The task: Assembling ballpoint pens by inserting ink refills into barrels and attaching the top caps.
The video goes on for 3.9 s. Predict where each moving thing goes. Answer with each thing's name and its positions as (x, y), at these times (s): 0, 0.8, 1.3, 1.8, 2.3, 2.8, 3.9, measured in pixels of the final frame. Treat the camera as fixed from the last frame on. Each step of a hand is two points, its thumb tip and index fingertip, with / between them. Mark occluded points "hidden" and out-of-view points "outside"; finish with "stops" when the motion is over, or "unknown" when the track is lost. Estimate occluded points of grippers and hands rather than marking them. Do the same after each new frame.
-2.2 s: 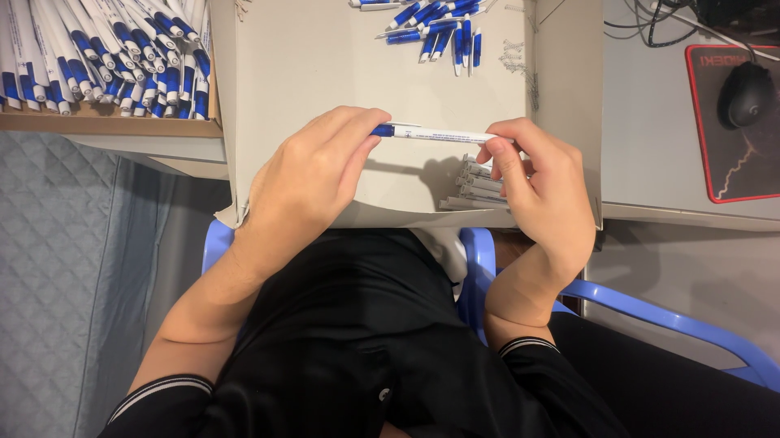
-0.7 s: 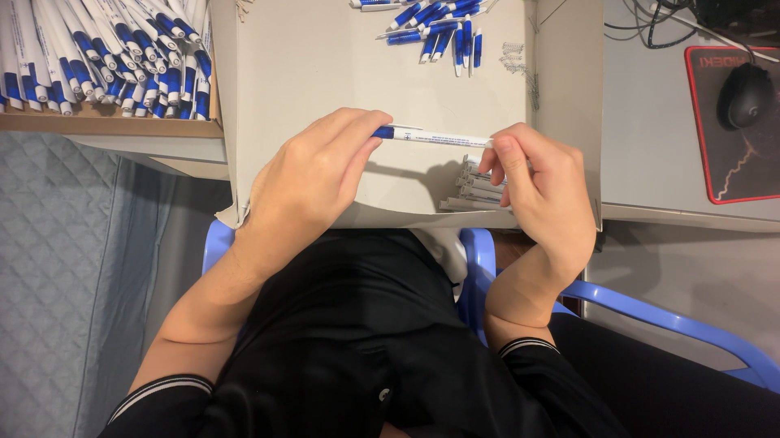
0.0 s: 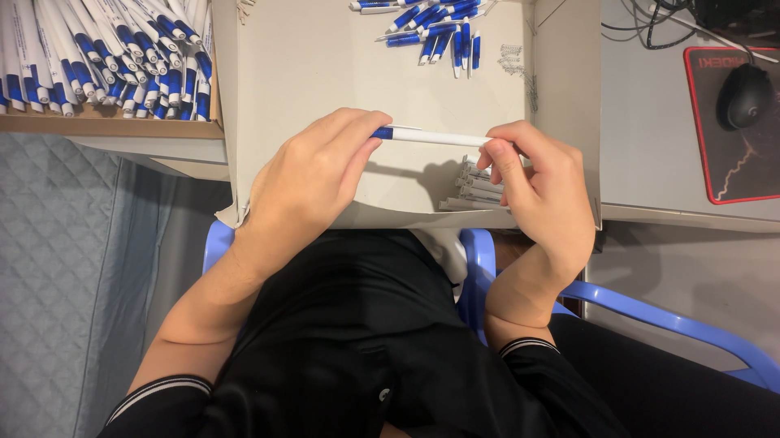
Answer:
assembled white and blue pen: (431, 137) (433, 140) (322, 64) (82, 8) hidden hidden hidden
left hand: (369, 143)/(382, 126) (369, 143)/(387, 126) (276, 96)/(276, 66) (77, 55)/(56, 39) (96, 31)/(64, 2) (322, 158)/(320, 152) (308, 184)/(306, 189)
right hand: (499, 141)/(486, 162) (504, 140)/(499, 192) (525, 136)/(491, 169) (489, 146)/(485, 169) (483, 149)/(482, 168) (479, 149)/(480, 165) (475, 154)/(477, 164)

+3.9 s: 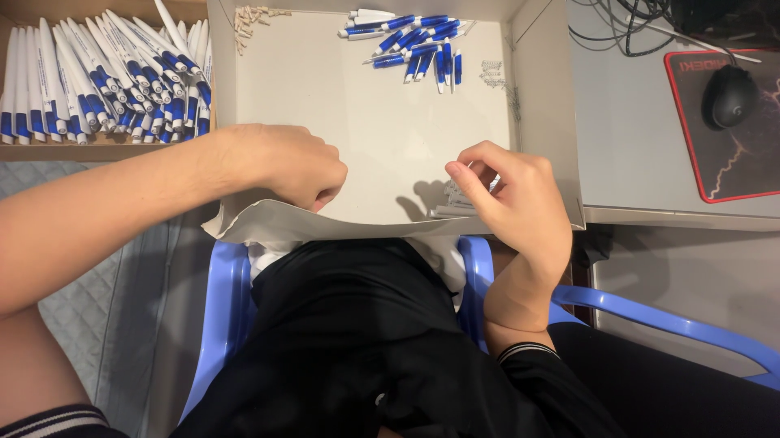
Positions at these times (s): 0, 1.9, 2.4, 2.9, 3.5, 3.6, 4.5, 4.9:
thin white ink refill: hidden (338, 192) (331, 203) (336, 191) (359, 152) stops
left hand: (303, 199)/(301, 204) (322, 187)/(318, 186) (322, 195)/(324, 189) (308, 173)/(308, 178) (361, 138)/(365, 141) (364, 135)/(367, 138) (362, 125)/(355, 142) (361, 131)/(351, 147)
right hand: (456, 163)/(459, 173) (679, 188)/(682, 206) unknown

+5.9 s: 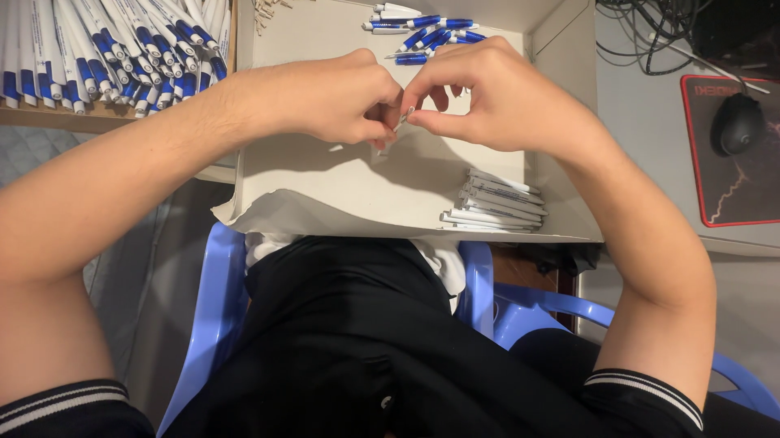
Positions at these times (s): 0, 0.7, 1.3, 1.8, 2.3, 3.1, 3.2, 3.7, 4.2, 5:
thin white ink refill: (385, 146) (385, 147) (387, 144) (385, 142) (384, 143) (384, 146) (384, 146) (389, 153) (377, 187) (392, 180)
white pen barrel: hidden hidden hidden hidden (506, 181) (448, 123) (448, 122) (446, 125) (439, 133) (454, 139)
left hand: (384, 131)/(379, 149) (383, 134)/(377, 150) (391, 128)/(388, 123) (392, 124)/(393, 125) (397, 129)/(394, 129) (398, 134)/(396, 134) (399, 134)/(395, 134) (380, 136)/(382, 146) (364, 147)/(379, 168) (375, 174)/(367, 169)
right hand: (414, 117)/(406, 118) (401, 131)/(397, 138) (402, 135)/(401, 136) (432, 137)/(432, 135) (482, 166)/(486, 172) (442, 132)/(429, 120) (439, 133)/(427, 120) (440, 131)/(437, 121) (430, 140)/(430, 132) (460, 138)/(456, 137)

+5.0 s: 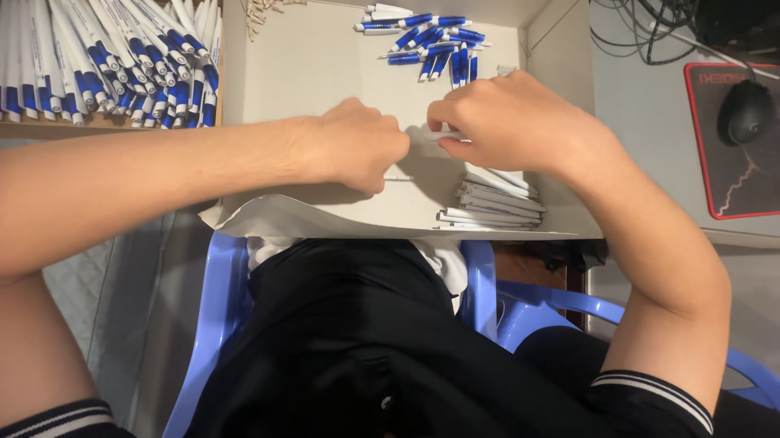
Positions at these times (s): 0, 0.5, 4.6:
thin white ink refill: (388, 179) (374, 120) hidden
white pen barrel: (448, 135) (440, 130) (416, 130)
left hand: (371, 173)/(363, 169) (356, 114)/(335, 109) (350, 23)/(346, 22)
right hand: (454, 134)/(451, 133) (424, 132)/(424, 123) (417, 131)/(412, 129)

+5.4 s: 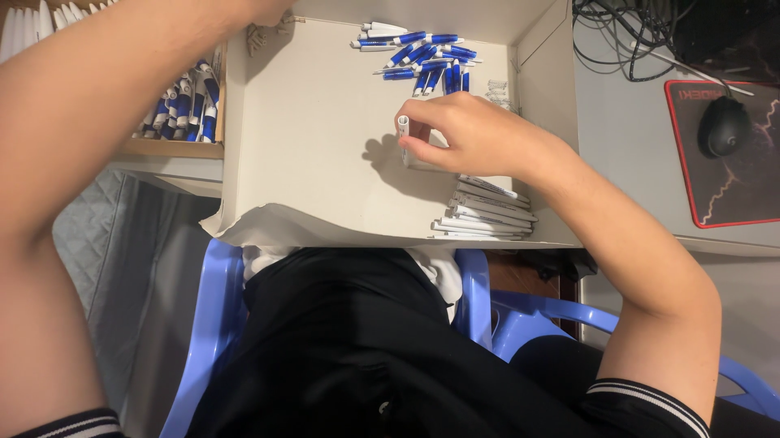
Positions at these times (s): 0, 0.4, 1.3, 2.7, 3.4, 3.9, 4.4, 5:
white pen barrel: (405, 140) (405, 142) (405, 142) (405, 143) (404, 142) (419, 99) (418, 115) (428, 122)
small beige click piece: hidden (387, 62) (407, 119) hidden hidden hidden hidden hidden
blue pen cap with white clip: (373, 44) hidden hidden hidden (369, 40) (366, 40) (376, 87) (374, 95)
right hand: (407, 140)/(406, 141) (406, 144)/(419, 143) (405, 147)/(408, 147) (407, 149)/(421, 151) (405, 152)/(418, 157) (421, 110)/(440, 118) (420, 121)/(445, 126) (419, 124)/(444, 126)

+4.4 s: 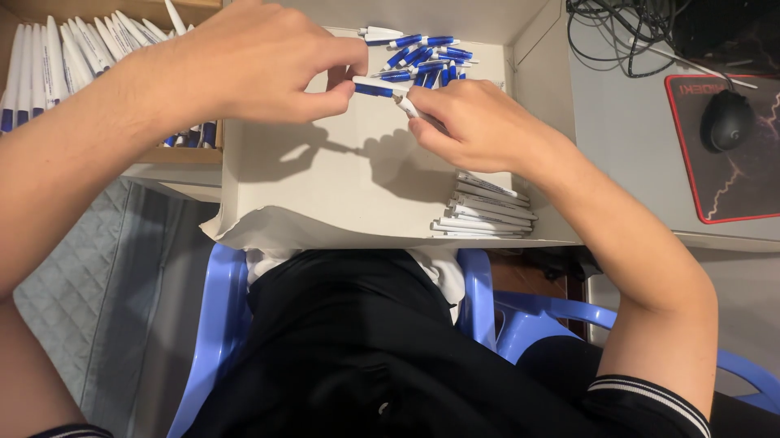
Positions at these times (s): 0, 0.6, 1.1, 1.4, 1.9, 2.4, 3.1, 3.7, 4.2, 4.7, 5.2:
white pen barrel: (417, 116) (426, 122) (433, 121) (434, 128) (428, 134) (433, 118) (440, 97) (441, 97) (419, 111) (443, 110) (466, 132)
blue pen cap with white clip: (374, 89) (373, 96) (374, 108) (377, 118) (390, 110) (356, 92) (397, 129) (377, 50) (354, 26) (348, 145) (338, 177)
left hand: (341, 86)/(332, 86) (344, 95)/(334, 98) (339, 113)/(322, 110) (343, 125)/(327, 121) (382, 123)/(352, 120) (338, 102)/(319, 102) (367, 157)/(370, 142) (359, 84)/(357, 81) (368, 80)/(351, 73) (314, 181)/(307, 171) (299, 160)/(286, 178)
right hand: (419, 122)/(444, 126) (418, 124)/(443, 125) (404, 124)/(415, 122) (403, 130)/(425, 135) (398, 131)/(429, 143) (405, 120)/(435, 128) (418, 90)/(454, 111) (422, 94)/(423, 86) (411, 111)/(412, 104) (429, 110)/(431, 102) (469, 132)/(462, 114)

